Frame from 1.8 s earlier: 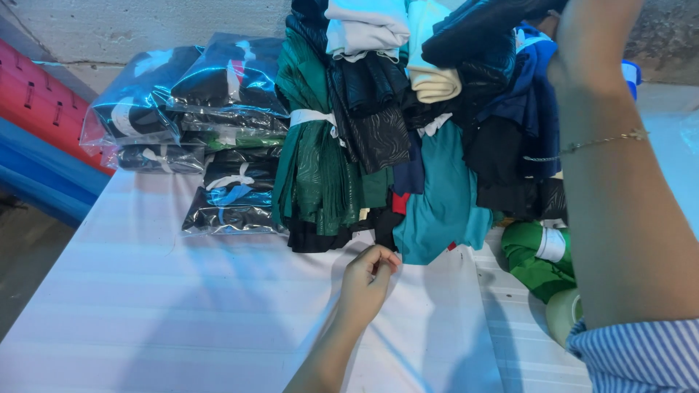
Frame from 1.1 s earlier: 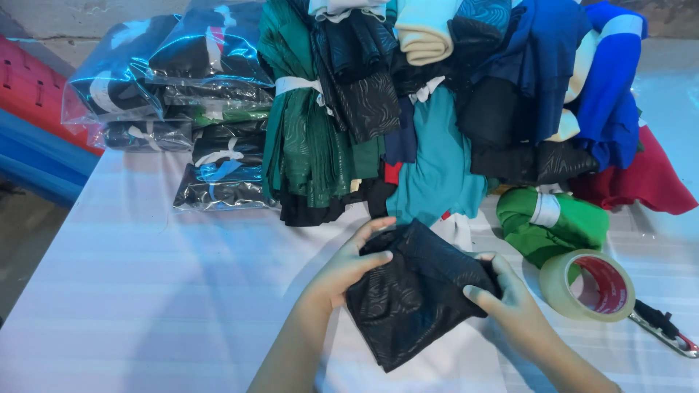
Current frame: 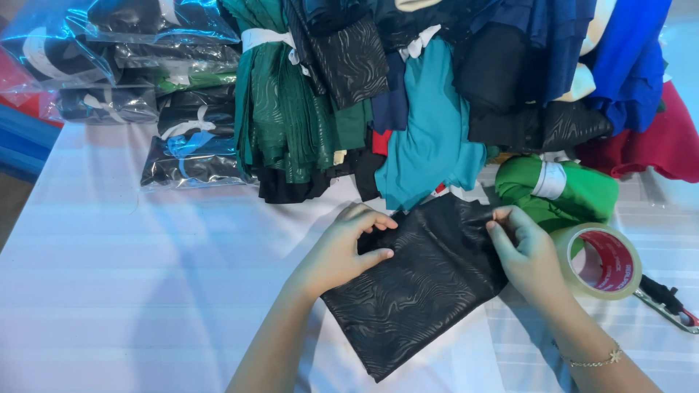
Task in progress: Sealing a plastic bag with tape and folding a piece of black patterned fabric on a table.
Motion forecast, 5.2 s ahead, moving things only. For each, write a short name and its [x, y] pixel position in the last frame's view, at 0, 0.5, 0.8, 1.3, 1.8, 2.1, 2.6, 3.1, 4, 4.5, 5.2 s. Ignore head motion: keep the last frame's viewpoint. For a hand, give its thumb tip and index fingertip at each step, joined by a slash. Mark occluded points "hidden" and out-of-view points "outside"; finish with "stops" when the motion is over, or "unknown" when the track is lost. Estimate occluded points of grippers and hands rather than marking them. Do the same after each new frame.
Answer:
black patterned fabric piece: [415, 284] [416, 285] [418, 285] [415, 286] [453, 303] [460, 308] [491, 324] [399, 297] [403, 289] stops
left hand: [392, 254]/[394, 228] [377, 256]/[375, 238] [378, 259]/[371, 246] [392, 264]/[384, 258] [394, 235]/[408, 218] [434, 293]/[448, 264] [438, 302]/[417, 281] [326, 273]/[313, 239] [416, 339]/[415, 277] [393, 304]/[392, 251] [339, 228]/[329, 197]
right hand: [494, 226]/[486, 224] [500, 221]/[491, 208] [506, 220]/[494, 205] [449, 262]/[440, 228] [551, 347]/[508, 341] outside/[533, 384] [582, 377]/[582, 373] [518, 292]/[507, 287] [449, 366]/[436, 302] [438, 304]/[436, 248] [494, 232]/[504, 201]

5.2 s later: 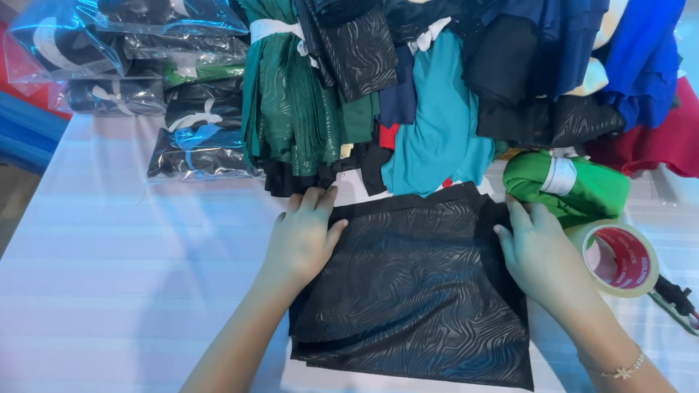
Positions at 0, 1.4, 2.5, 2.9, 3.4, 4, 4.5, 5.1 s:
black patterned fabric piece: [411, 286] [413, 299] [408, 295] [408, 297] [413, 294] [407, 291] [408, 299] [408, 306]
left hand: [344, 223]/[333, 191] [398, 256]/[407, 229] [349, 228]/[351, 228] [332, 240]/[368, 235] [394, 271]/[394, 249] [334, 223]/[347, 221] [348, 221]/[349, 225] [360, 282]/[362, 257]
right hand: [500, 228]/[511, 197] [466, 251]/[464, 211] [484, 272]/[484, 254] [503, 268]/[499, 244] [505, 278]/[483, 255] [492, 264]/[495, 252] [500, 245]/[500, 241] [498, 295]/[493, 244]

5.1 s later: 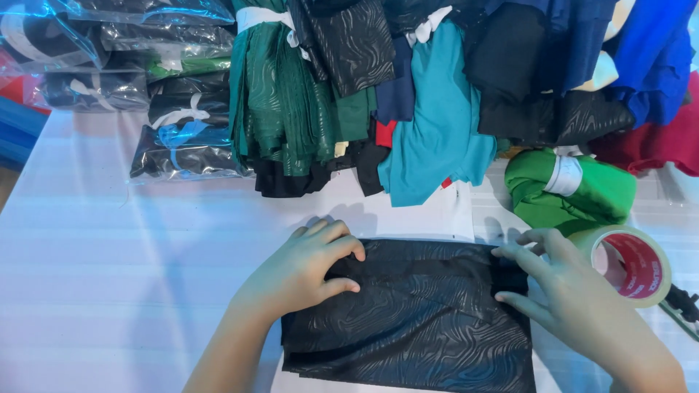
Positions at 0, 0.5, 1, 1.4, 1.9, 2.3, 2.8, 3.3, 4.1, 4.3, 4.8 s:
left hand: [358, 289]/[360, 263] [354, 287]/[360, 262] [356, 322]/[359, 260] [343, 290]/[359, 262] [354, 268]/[367, 242] [361, 264]/[366, 253] [363, 266]/[365, 254] [348, 260]/[356, 264] [450, 327]/[461, 265] [451, 328]/[462, 267] [440, 302]/[454, 266]
right hand: [502, 301]/[497, 248] outside/[449, 351] outside/[376, 392] outside/[377, 377] outside/[327, 369] [476, 272]/[467, 247] [502, 257]/[495, 253] [515, 271]/[492, 264] [509, 285]/[496, 267] [549, 294]/[548, 278] [511, 288]/[530, 261]

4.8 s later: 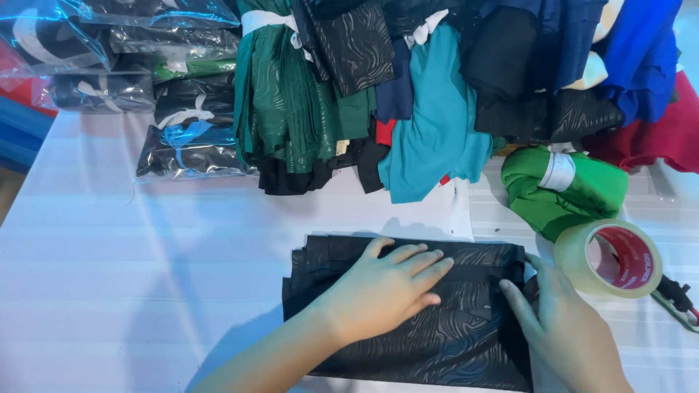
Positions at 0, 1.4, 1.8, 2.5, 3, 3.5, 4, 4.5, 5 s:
black patterned fabric piece: [408, 312] [420, 301] [427, 298] [410, 305] [409, 304] [404, 304] stops
left hand: [436, 299]/[450, 263] [377, 280]/[371, 249] [380, 274]/[399, 245] [386, 230]/[388, 205] [384, 229]/[404, 215] [377, 238]/[400, 226] [383, 232]/[389, 229] [374, 244]/[386, 227] [372, 244]/[393, 235]
right hand: [505, 286]/[525, 260] [410, 196]/[399, 187] [439, 214]/[446, 198] [423, 221]/[407, 203] [464, 267]/[461, 225] [480, 288]/[462, 274] [476, 308]/[461, 279] [469, 314]/[453, 288] [458, 295]/[471, 267]

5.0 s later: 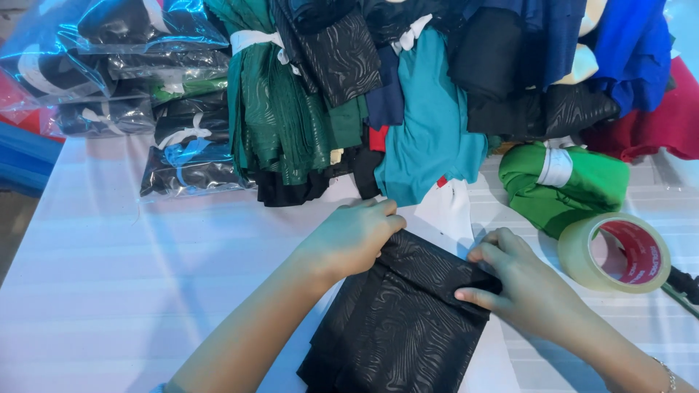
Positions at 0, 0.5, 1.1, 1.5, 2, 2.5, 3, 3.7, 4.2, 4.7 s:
black patterned fabric piece: [404, 311] [412, 305] [411, 308] [416, 309] [420, 308] [419, 310] [410, 311] [415, 294] [426, 271] [430, 270]
left hand: [370, 248]/[390, 237] [361, 250]/[385, 236] [376, 276]/[391, 245] [379, 283]/[378, 230] [391, 286]/[393, 272] [386, 320]/[391, 297] [385, 263]/[392, 218] [381, 264]/[382, 234] [393, 251]/[392, 217] [391, 280]/[365, 254]
right hand: [459, 295]/[471, 266] [470, 283]/[477, 267] [456, 309]/[465, 278] [399, 279]/[406, 243] [406, 257]/[413, 233] [402, 286]/[396, 263] [401, 285]/[395, 264] [433, 283]/[432, 250] [446, 255]/[446, 230] [442, 244]/[443, 217]

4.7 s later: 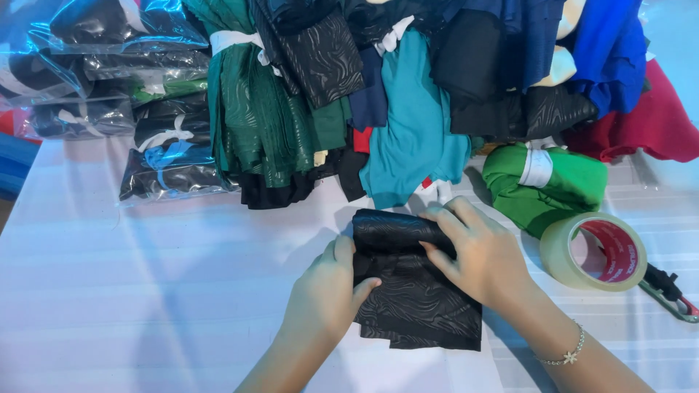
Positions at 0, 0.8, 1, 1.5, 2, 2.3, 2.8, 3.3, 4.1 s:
black patterned fabric piece: [415, 271] [418, 275] [416, 283] [413, 284] [415, 283] [412, 286] [410, 276] [408, 267] [406, 266]
left hand: [377, 281]/[351, 255] [389, 293]/[379, 292] [382, 308]/[381, 296] [372, 267]/[385, 244] [392, 285]/[379, 268] [374, 274]/[374, 217] [378, 277]/[382, 234] [376, 265]/[386, 227] [381, 277]/[381, 255]
right hand: [427, 245]/[427, 217] [433, 255]/[435, 238] [437, 262]/[423, 253] [416, 255]/[415, 255] [438, 273]/[428, 260] [436, 281]/[434, 239] [442, 280]/[442, 244] [442, 268]/[441, 233] [426, 313]/[433, 271]

